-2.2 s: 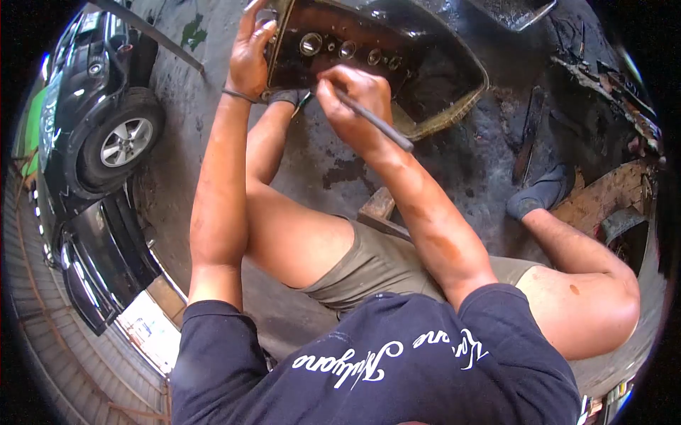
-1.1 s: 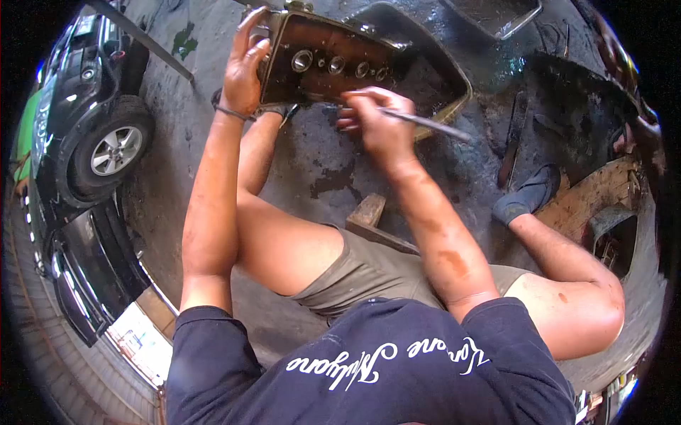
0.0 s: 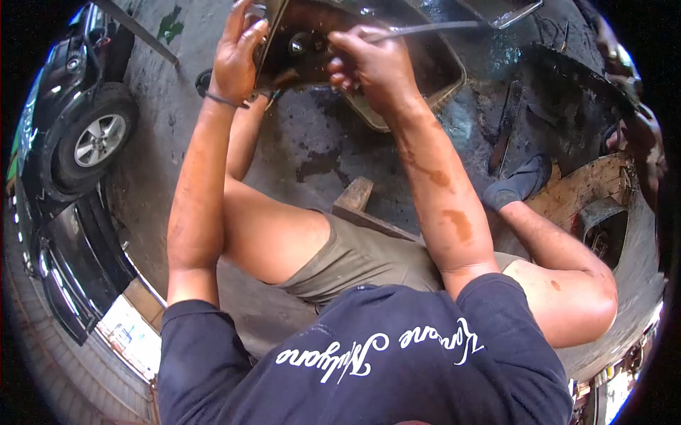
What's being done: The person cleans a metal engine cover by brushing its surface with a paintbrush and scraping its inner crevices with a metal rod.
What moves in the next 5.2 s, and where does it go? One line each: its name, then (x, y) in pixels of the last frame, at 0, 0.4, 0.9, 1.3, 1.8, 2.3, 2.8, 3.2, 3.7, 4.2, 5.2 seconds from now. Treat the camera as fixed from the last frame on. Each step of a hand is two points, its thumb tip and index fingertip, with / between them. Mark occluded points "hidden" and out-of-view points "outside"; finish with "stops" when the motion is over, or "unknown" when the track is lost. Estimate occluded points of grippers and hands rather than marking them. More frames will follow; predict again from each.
oily metal engine valve cover: (317, 45) (321, 44) (318, 45) (326, 44) (322, 38) (316, 39) (319, 30) (326, 24) (341, 46) (337, 44) (320, 50)
long-handled paintbrush: (378, 37) (403, 63) (378, 49) (413, 72) (431, 93) (404, 94) (393, 112) (409, 110) (424, 135) (415, 117) (464, 174)
left hand: (265, 27)/outside (263, 22)/outside (265, 23)/outside (259, 23)/outside outside outside outside outside (273, 4)/outside (283, 18)/outside (258, 17)/(237, 1)
right hand: (343, 37)/(347, 51) (362, 49)/(364, 63) (344, 45)/(346, 56) (386, 63)/(388, 72) (417, 74)/(413, 82) (384, 79)/(382, 78) (371, 91)/(371, 85) (400, 99)/(411, 86) (413, 131)/(427, 119) (402, 109)/(416, 99) (443, 162)/(449, 135)

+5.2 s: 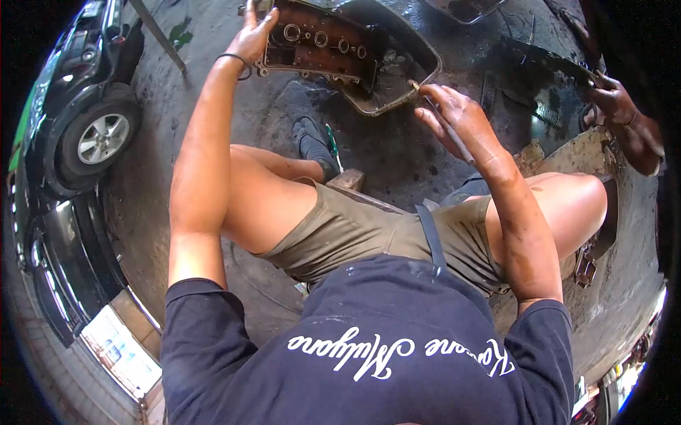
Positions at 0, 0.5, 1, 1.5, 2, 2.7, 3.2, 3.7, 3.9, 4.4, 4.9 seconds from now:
oily metal engine valve cover: (317, 42) (329, 37) (322, 28) stops
long-handled paintbrush: (442, 120) (453, 115) (407, 58) (383, 90) (386, 83) (385, 89) (382, 68) (402, 49) (394, 34) (404, 56) (398, 35)
left hand: (270, 12)/(253, 1) outside outside outside outside outside stops
right hand: (421, 111)/(423, 89) (424, 104)/(434, 99) (396, 55)/(403, 55) (370, 70)/(367, 70) (366, 60)/(361, 60) (371, 67)/(369, 64) (366, 53)/(363, 51) (384, 36)/(377, 38) (378, 28)/(373, 31) (386, 40)/(379, 42) (385, 30)/(378, 35)

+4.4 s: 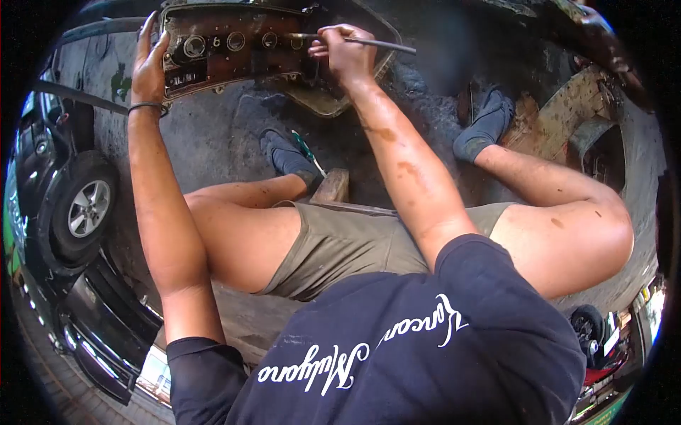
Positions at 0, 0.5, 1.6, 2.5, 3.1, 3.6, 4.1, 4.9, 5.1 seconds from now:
oily metal engine valve cover: (236, 46) (235, 47) (236, 43) (237, 45) (237, 49) (240, 50) (235, 51) (235, 48) (227, 36)
long-handled paintbrush: (349, 40) (335, 15) (348, 52) outside outside (316, 6) (296, 21) (274, 48) (241, 111)
left hand: (166, 30)/(157, 12) (166, 33)/(155, 14) (165, 32)/(157, 11) (164, 21)/outside (165, 23)/(166, 4) (170, 24)/(169, 5) (161, 26)/(162, 7) (159, 24)/(170, 6) (165, 23)/(170, 3)
right hand: (321, 30)/(314, 34) (318, 15)/(312, 23) (333, 38)/(327, 40) outside/(263, 8) outside/(258, 9) (275, 7)/(267, 15) (279, 11)/(268, 15) (228, 37)/(221, 40) (198, 81)/(198, 79)

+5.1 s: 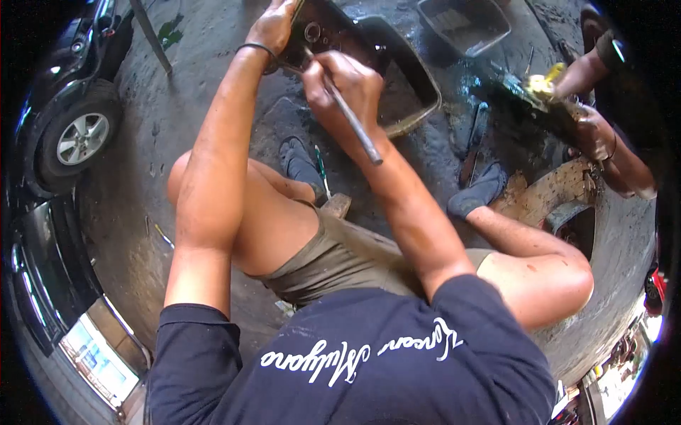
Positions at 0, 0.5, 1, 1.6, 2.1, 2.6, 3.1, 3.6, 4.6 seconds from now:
oily metal engine valve cover: (325, 37) (321, 55) (328, 53) (327, 55) (332, 55) (328, 51) (330, 53) stops
long-handled paintbrush: (338, 99) (375, 76) (403, 94) (391, 93) (404, 70) (374, 115) (374, 99) (384, 103) (377, 111)
right hand: (320, 57)/(318, 55) (362, 57)/(352, 54) (385, 69)/(377, 65) (364, 68)/(361, 67) (371, 57)/(369, 46) (358, 89)/(357, 84) (356, 84)/(356, 77) (369, 87)/(364, 77) (370, 91)/(370, 89)

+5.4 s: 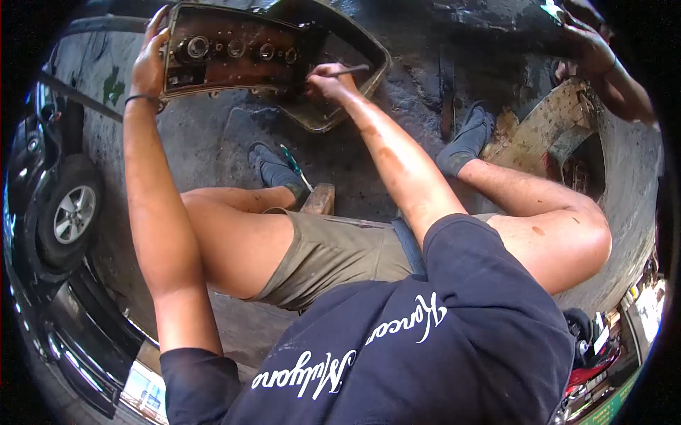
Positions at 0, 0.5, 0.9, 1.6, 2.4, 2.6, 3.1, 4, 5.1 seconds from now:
oily metal engine valve cover: (236, 51) (225, 57) (228, 58) (224, 65) (225, 61) (226, 63) (224, 61) (221, 67) (232, 63)
long-handled paintbrush: (335, 74) (333, 64) (341, 52) (340, 68) (337, 66) (325, 66) (325, 63) (333, 35) (348, 48)
left hand: (160, 33)/(164, 12) (150, 37)/(152, 25) (151, 49)/(149, 34) (148, 58)/(144, 45) (148, 58)/(146, 44) (148, 59)/(146, 45) (151, 53)/(149, 42) (145, 62)/(142, 51) (155, 52)/(152, 39)
right hand: (310, 73)/(309, 75) (311, 59)/(309, 61) (319, 46)/(314, 48) (319, 56)/(315, 60) (319, 53)/(315, 56) (322, 63)/(325, 63) (322, 60)/(331, 58) (308, 32)/(305, 34) (327, 38)/(322, 38)

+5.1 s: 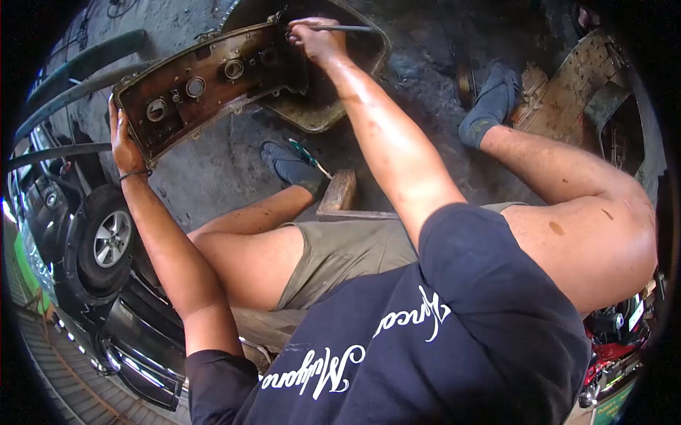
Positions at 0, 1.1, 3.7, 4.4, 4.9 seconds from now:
long-handled paintbrush: (325, 29) (337, 46) (302, 53) (311, 65) (299, 28)
left hand: (121, 111)/(116, 96) (121, 103)/(118, 87) (126, 87)/(110, 66) stops
right hand: (296, 25)/(292, 26) (304, 48)/(307, 48) (283, 43)/(275, 35) (290, 54)/(286, 46) (274, 38)/(274, 32)

